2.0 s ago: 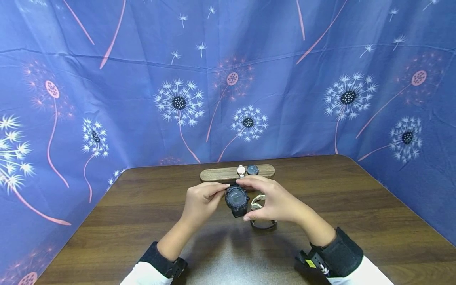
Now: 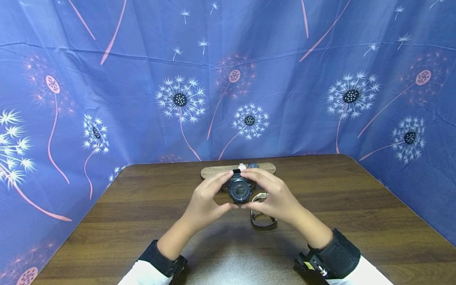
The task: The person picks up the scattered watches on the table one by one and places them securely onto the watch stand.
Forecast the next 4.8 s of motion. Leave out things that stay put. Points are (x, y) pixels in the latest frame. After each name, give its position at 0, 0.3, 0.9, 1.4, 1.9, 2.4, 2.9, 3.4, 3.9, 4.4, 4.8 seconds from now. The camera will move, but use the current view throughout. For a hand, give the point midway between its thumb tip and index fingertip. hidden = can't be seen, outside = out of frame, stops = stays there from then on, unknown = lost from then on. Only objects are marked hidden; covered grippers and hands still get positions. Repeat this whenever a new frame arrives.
large black sports watch: (240, 189) (241, 189) (256, 175) (278, 162) (289, 162) (289, 164) (283, 165) (275, 167) (271, 167) (265, 167) (266, 168)
left hand: (239, 191) (240, 191) (235, 189) (226, 179) (210, 162) (206, 165) (205, 170) (208, 175) stops
right hand: (247, 192) (248, 193) (263, 180) (285, 166) (295, 165) (295, 167) (288, 168) (280, 170) (276, 170) (270, 171) (271, 170)

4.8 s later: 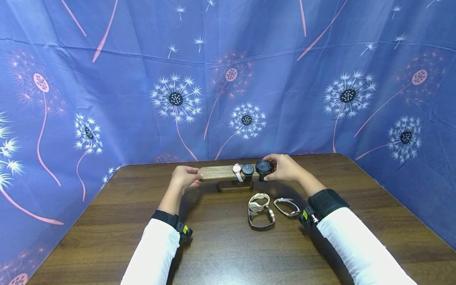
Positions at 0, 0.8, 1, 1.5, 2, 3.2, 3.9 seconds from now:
white watch with silver case: (287, 207) (287, 207) (287, 207) (287, 207) (287, 207) (288, 205) (281, 198)
left hand: (205, 175) (202, 175) (200, 177) (202, 182) (204, 185) (206, 187) (223, 188)
right hand: (268, 171) (283, 171) (288, 177) (295, 195) (293, 200) (296, 200) (288, 192)

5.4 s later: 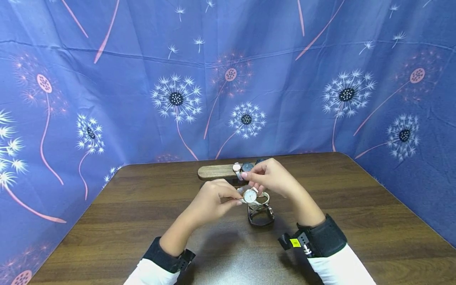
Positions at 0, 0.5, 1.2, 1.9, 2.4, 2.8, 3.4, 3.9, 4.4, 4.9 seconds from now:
white watch with silver case: (250, 195) (233, 170) (234, 170) (230, 179) (228, 180) (220, 174) (201, 167) (190, 165) (196, 173) (195, 170)
left hand: (246, 203) (235, 182) (237, 182) (237, 181) (235, 181) (226, 176) (206, 168) (196, 166) (199, 173) (199, 172)
right hand: (248, 180) (243, 171) (238, 177) (236, 179) (236, 181) (256, 164) (283, 155) (284, 163) (278, 171) (276, 171)

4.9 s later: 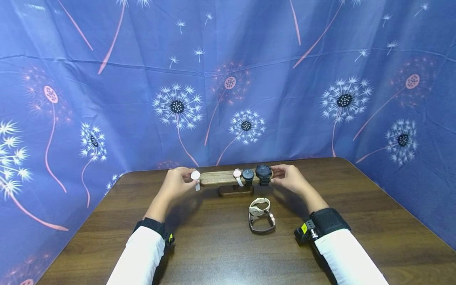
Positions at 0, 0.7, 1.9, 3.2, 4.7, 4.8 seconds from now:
white watch with silver case: (196, 176) (200, 178) (211, 177) (230, 175) stops
left hand: (200, 177) (205, 181) (217, 181) (235, 178) (230, 176) (229, 176)

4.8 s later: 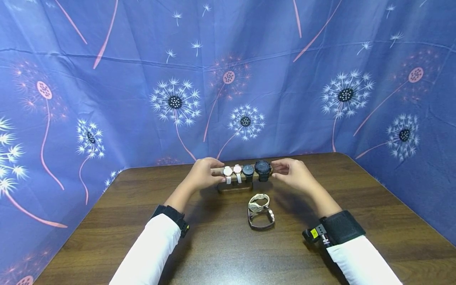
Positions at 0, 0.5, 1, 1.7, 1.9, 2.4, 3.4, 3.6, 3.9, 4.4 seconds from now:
cream watch: (258, 203) (258, 203) (258, 203) (258, 203) (258, 203) (255, 200) (239, 181) stops
left hand: (228, 173) (220, 178) (219, 185) (220, 187) (220, 187) (222, 189) (243, 182) stops
right hand: (278, 170) (274, 178) (273, 192) (275, 203) (273, 205) (269, 203) (252, 189) (250, 190) (250, 191) (248, 193)

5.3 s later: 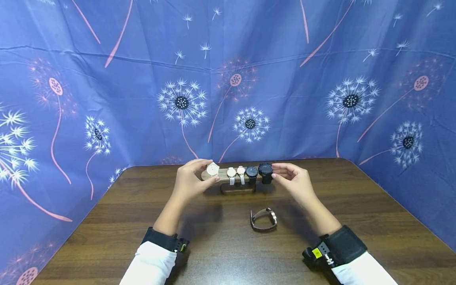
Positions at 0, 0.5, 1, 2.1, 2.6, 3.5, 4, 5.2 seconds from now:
cream watch: (212, 169) (196, 169) (194, 167) (204, 175) (207, 175) (215, 175) (217, 175) (221, 174)
left hand: (219, 171) (201, 171) (199, 169) (209, 176) (212, 177) (221, 176) (223, 177) (228, 176)
right hand: (277, 171) (287, 167) (284, 172) (280, 173) stops

